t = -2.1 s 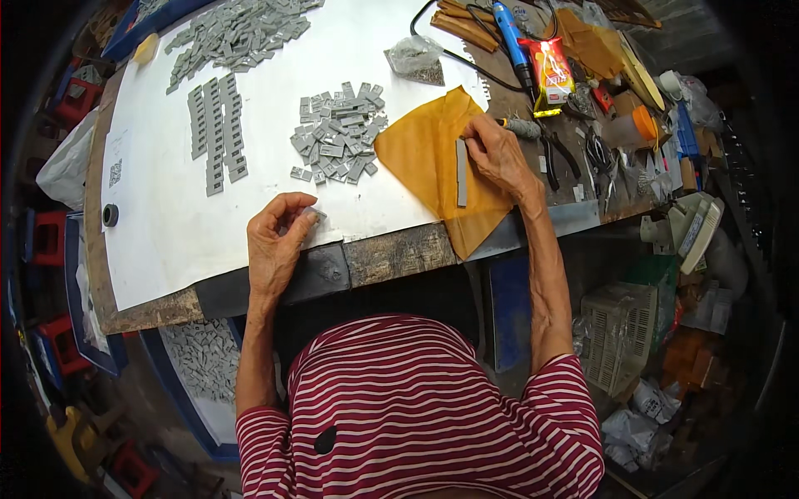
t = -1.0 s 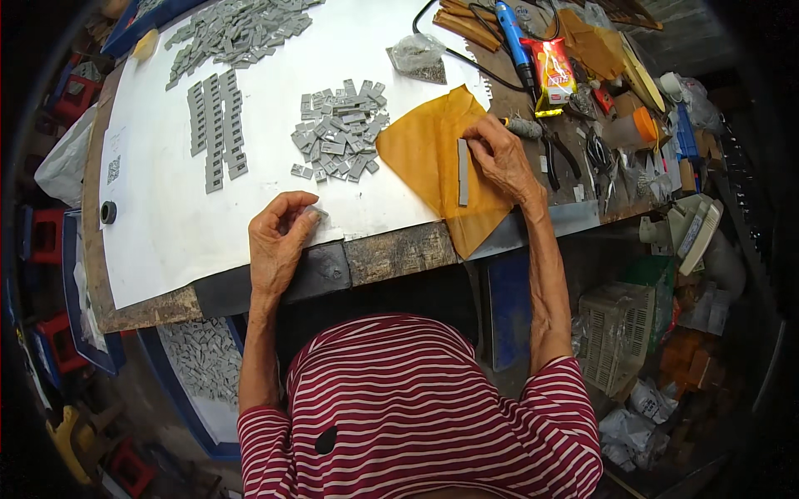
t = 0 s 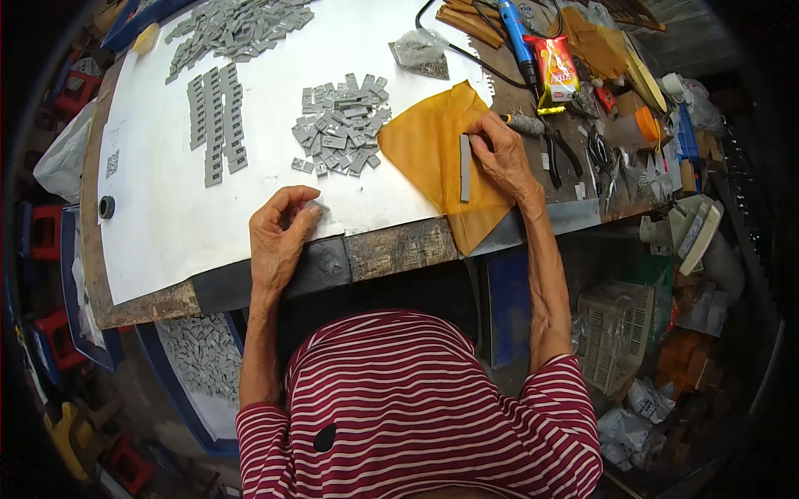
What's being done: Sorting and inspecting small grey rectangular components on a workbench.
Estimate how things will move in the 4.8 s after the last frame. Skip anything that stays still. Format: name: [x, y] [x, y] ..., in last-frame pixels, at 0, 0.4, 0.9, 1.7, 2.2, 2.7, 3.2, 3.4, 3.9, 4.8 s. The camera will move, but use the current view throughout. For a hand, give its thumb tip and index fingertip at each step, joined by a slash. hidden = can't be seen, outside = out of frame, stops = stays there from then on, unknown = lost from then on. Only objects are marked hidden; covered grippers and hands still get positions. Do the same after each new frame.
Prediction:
grey rectangular component: [316, 208] [317, 208] [332, 199] [364, 204] stops
small metal insert: hidden hidden [453, 160] [375, 200] [373, 203] [371, 203] [364, 202] [362, 203] [365, 204] [373, 203]
left hand: [315, 210]/[316, 196] [317, 210]/[318, 196] [326, 198]/[325, 187] [354, 204]/[356, 199] [354, 204]/[359, 196] [353, 203]/[359, 195] [350, 201]/[355, 194] [349, 202]/[353, 194] [348, 202]/[352, 196] [354, 204]/[357, 198]
right hand: [477, 135]/[475, 131] [478, 135]/[478, 130] [459, 159]/[456, 159] [381, 204]/[382, 197] [377, 207]/[379, 198] [377, 205]/[377, 195] [376, 211]/[370, 203] [375, 214]/[369, 203] [374, 214]/[375, 207] [377, 209]/[378, 196]

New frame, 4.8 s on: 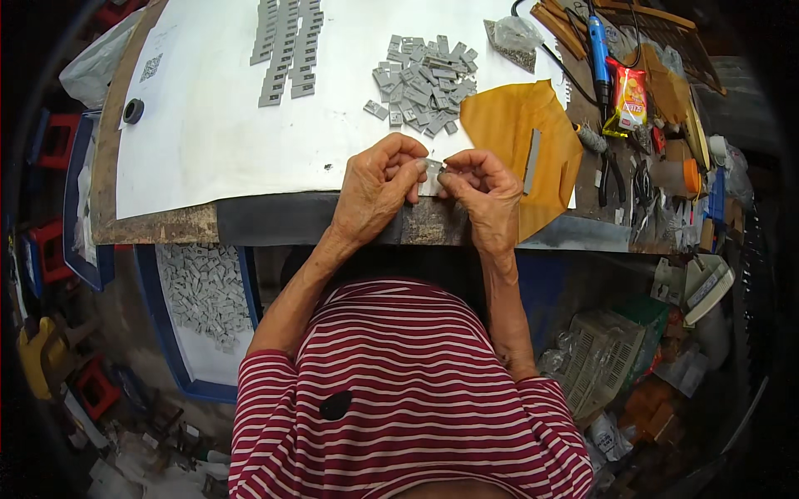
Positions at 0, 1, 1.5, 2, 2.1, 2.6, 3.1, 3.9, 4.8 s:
grey rectangular component: [432, 166] [431, 161] [430, 162] [430, 162] [431, 163] [431, 167] [427, 167] [439, 167] [347, 130]
right hand: [443, 176]/[447, 164] [451, 165]/[454, 158] [462, 157]/[458, 156] [461, 159]/[455, 154] [453, 163]/[448, 155] [441, 170]/[441, 158] [437, 170]/[434, 161] [456, 158]/[448, 159] [450, 166]/[440, 160]

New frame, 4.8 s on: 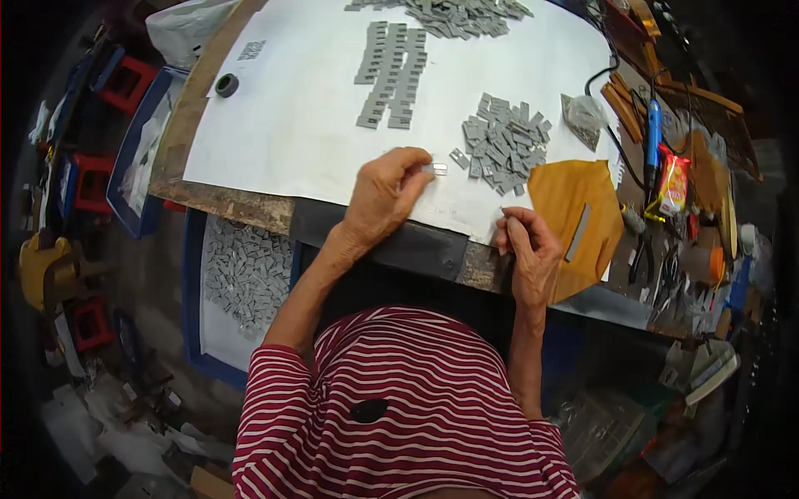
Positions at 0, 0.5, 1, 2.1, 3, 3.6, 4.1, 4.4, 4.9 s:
grey rectangular component: [436, 168] [357, 123] [357, 91] [359, 88] stops
left hand: [428, 176]/[426, 163] [351, 131]/[347, 120] [351, 96]/[348, 88] [352, 89]/[353, 84] [447, 158]/[453, 148] [443, 165]/[443, 152] [443, 168]/[447, 153] [443, 169]/[446, 157] [441, 174]/[443, 160]
right hand: [512, 221]/[504, 214] [511, 226]/[504, 220] [509, 233]/[501, 229] [504, 243]/[500, 236] [523, 262]/[520, 253] [602, 218]/[601, 211] [595, 208]/[596, 203] stops

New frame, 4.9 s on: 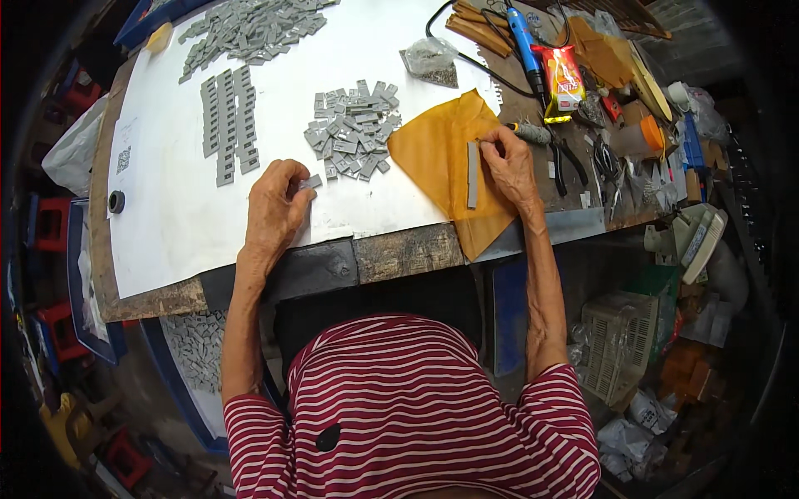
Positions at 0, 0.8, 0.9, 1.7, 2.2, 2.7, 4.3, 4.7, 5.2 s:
grey rectangular component: [311, 182] [341, 192] [353, 196] [358, 196] [362, 202] [373, 196] hidden hidden [387, 204]
small metal insert: hidden [423, 178] [410, 185] [406, 183] [432, 172] [429, 184] [402, 211] stops
left hand: [307, 194]/[302, 180] [347, 207]/[347, 179] [357, 209]/[358, 185] [364, 206]/[362, 189] [364, 212]/[365, 195] [378, 204]/[379, 187] [388, 212]/[390, 220] [391, 212]/[393, 217] [386, 213]/[393, 189]
right hand: [486, 143]/[486, 142] [428, 181]/[426, 185] [415, 188]/[414, 193] [416, 189]/[419, 185] [445, 175]/[445, 170] [436, 187]/[435, 181] [411, 209]/[410, 205] [407, 213]/[409, 218] [414, 204]/[413, 209]

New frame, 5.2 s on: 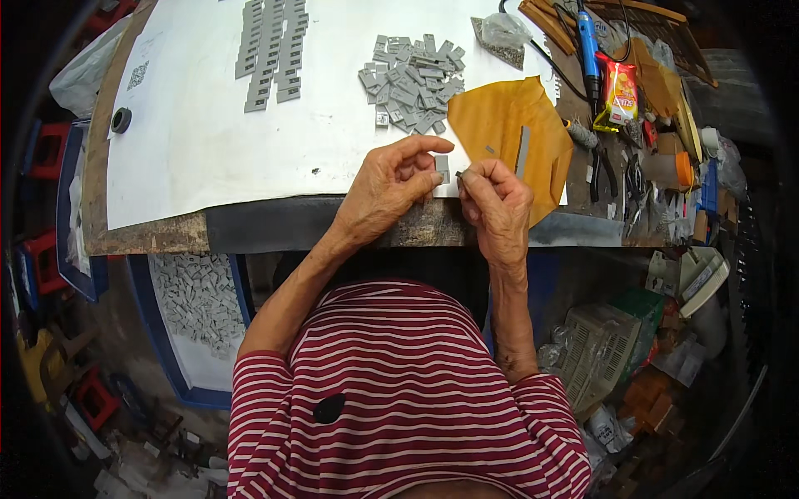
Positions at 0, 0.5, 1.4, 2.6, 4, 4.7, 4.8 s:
grey rectangular component: [442, 167] [441, 169] [446, 176] [448, 181] [307, 128] [247, 123] [237, 122]
left hand: [439, 177]/[449, 154] [436, 173]/[439, 162] [437, 176]/[444, 162] [441, 182]/[448, 173] [306, 139]/[302, 126] [243, 129]/[239, 120] [235, 128]/[231, 119]
right hand: [469, 174]/[465, 180] [467, 176]/[465, 183] [461, 177]/[460, 183] [465, 176]/[462, 178] [453, 181]/[443, 172] [459, 189]/[450, 180] [458, 189]/[449, 180]

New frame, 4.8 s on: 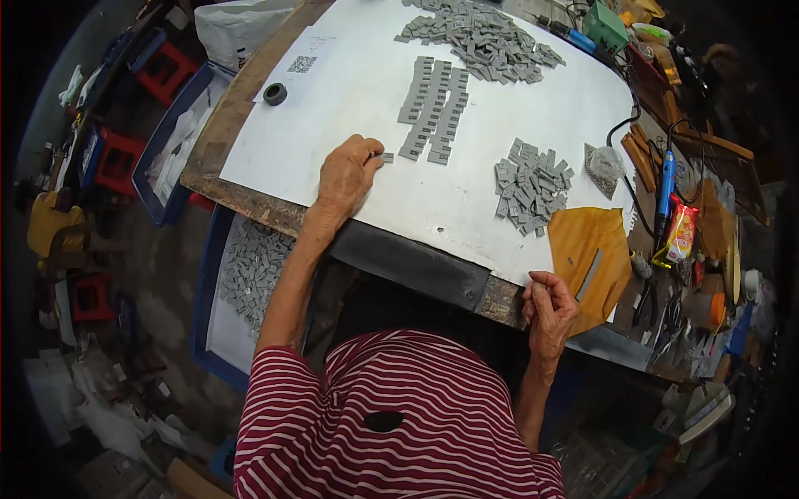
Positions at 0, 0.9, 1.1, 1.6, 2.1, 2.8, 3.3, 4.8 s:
grey rectangular component: [385, 157] [403, 128] stops
grey rectangular component: hidden hidden hidden hidden hidden [521, 220] [531, 228] [532, 268]
small metal insert: [571, 261] [571, 261] [571, 261] [571, 261] [568, 258] [563, 258] [569, 259] [542, 272]
left hand: [379, 161]/[378, 152] [394, 132]/[391, 124] [398, 128]/[399, 121] [385, 136]/[390, 119] [445, 200]/[456, 187] [517, 224]/[524, 216] [523, 226]/[529, 222] [535, 261]/[528, 269]
right hand: [537, 284]/[532, 275] [534, 285]/[529, 278] [533, 288]/[529, 281] [575, 286]/[574, 279] [570, 263]/[573, 259] [566, 263]/[570, 261] [570, 261]/[566, 269] [546, 273]/[535, 282]

